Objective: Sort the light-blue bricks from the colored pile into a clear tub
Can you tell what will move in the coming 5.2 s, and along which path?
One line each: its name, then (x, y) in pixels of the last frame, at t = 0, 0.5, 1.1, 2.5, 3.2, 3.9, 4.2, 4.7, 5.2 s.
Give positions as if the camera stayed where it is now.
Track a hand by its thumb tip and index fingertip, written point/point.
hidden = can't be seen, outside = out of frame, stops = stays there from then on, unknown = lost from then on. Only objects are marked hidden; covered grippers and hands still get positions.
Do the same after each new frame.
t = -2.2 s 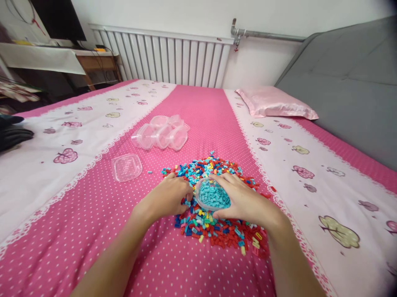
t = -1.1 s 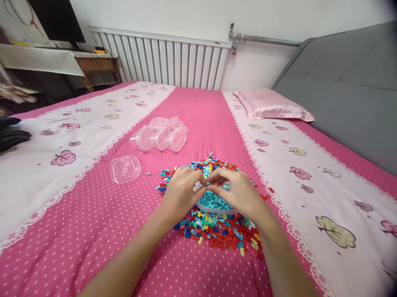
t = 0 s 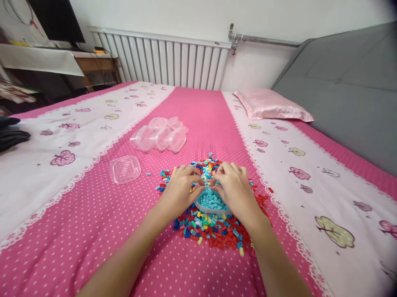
left hand: (204, 186)/(205, 186) (203, 190)/(204, 193) (203, 190)/(204, 192) (200, 183)/(200, 184) (196, 180)/(197, 182) (161, 193)/(165, 196) (166, 195)/(171, 196) (170, 183)/(174, 184) (190, 192)/(190, 192)
right hand: (212, 186)/(213, 186) (213, 186)/(211, 188) (216, 186)/(212, 189) (211, 187)/(211, 187) (208, 187)/(207, 191) (214, 182)/(211, 184) stops

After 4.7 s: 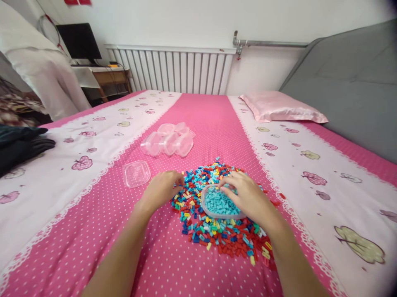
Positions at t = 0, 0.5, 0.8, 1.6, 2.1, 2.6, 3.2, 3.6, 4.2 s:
left hand: (179, 186)/(183, 187) (199, 195)/(199, 196) (198, 195)/(198, 196) (212, 196)/(210, 194) (212, 196)/(210, 194) (213, 193)/(213, 193) (207, 188)/(211, 190) (200, 192)/(206, 196) (200, 194)/(206, 199)
right hand: (223, 187)/(219, 189) (220, 187)/(218, 190) (221, 188)/(219, 191) (213, 195)/(208, 192) (213, 192)/(212, 195) (214, 194)/(211, 194) (223, 193)/(223, 192) (220, 196)/(220, 195) (212, 200)/(213, 195)

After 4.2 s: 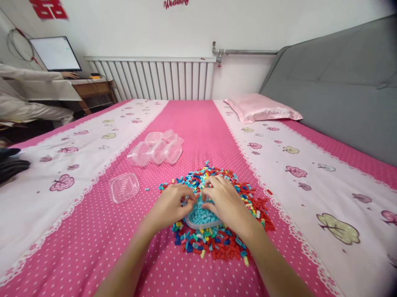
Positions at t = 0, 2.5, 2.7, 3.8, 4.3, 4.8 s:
small light-blue brick: (147, 190) (147, 191) (149, 189) (198, 193) hidden hidden
left hand: (190, 203)/(197, 206) (143, 190)/(148, 190) (147, 188)/(150, 191) (198, 195)/(198, 192) (190, 208)/(195, 201) (189, 207)/(193, 204)

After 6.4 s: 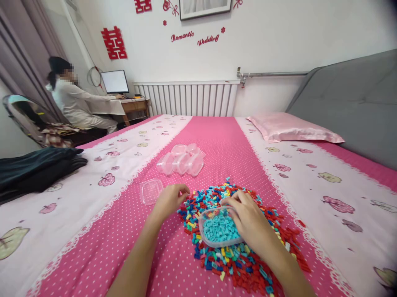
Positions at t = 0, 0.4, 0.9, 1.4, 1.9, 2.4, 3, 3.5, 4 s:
left hand: (189, 194)/(191, 196) (184, 214)/(189, 212) (186, 209)/(190, 210) (217, 206)/(217, 206) (221, 208)/(219, 208) (211, 203)/(212, 204) (217, 211)/(215, 214) stops
right hand: (233, 209)/(220, 203) (233, 204)/(223, 202) (232, 204)/(223, 204) (225, 204)/(218, 201) (223, 206)/(221, 207) (232, 217)/(230, 215) (229, 217)/(227, 216) (229, 219)/(232, 217) (230, 217)/(225, 222)

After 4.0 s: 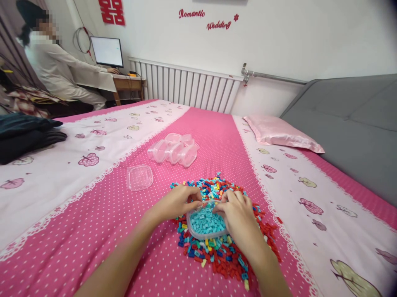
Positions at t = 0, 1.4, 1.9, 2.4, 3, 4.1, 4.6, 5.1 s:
left hand: (204, 204)/(200, 206) (164, 195)/(166, 197) (204, 199)/(203, 194) (205, 204)/(203, 195) (202, 208)/(205, 198) (205, 207)/(204, 206) stops
right hand: (216, 210)/(211, 213) (222, 204)/(217, 207) (210, 201)/(205, 198) (208, 203)/(203, 202) (205, 207)/(201, 209) (225, 211)/(220, 211) stops

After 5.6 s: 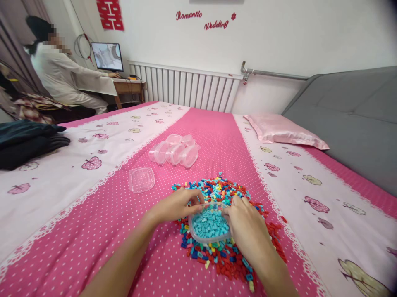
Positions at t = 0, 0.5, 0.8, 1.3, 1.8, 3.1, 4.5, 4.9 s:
left hand: (208, 208)/(204, 208) (196, 190)/(192, 197) (171, 195)/(173, 196) (168, 204)/(175, 206) (184, 204)/(186, 205) (204, 211)/(199, 206) (196, 207)/(194, 214) (194, 208)/(193, 212)
right hand: (230, 214)/(225, 219) (228, 205)/(223, 210) (213, 205)/(205, 203) (216, 208)/(208, 210) (217, 208)/(208, 208) (207, 207)/(205, 209) (199, 216)/(195, 220) (201, 215)/(195, 222)

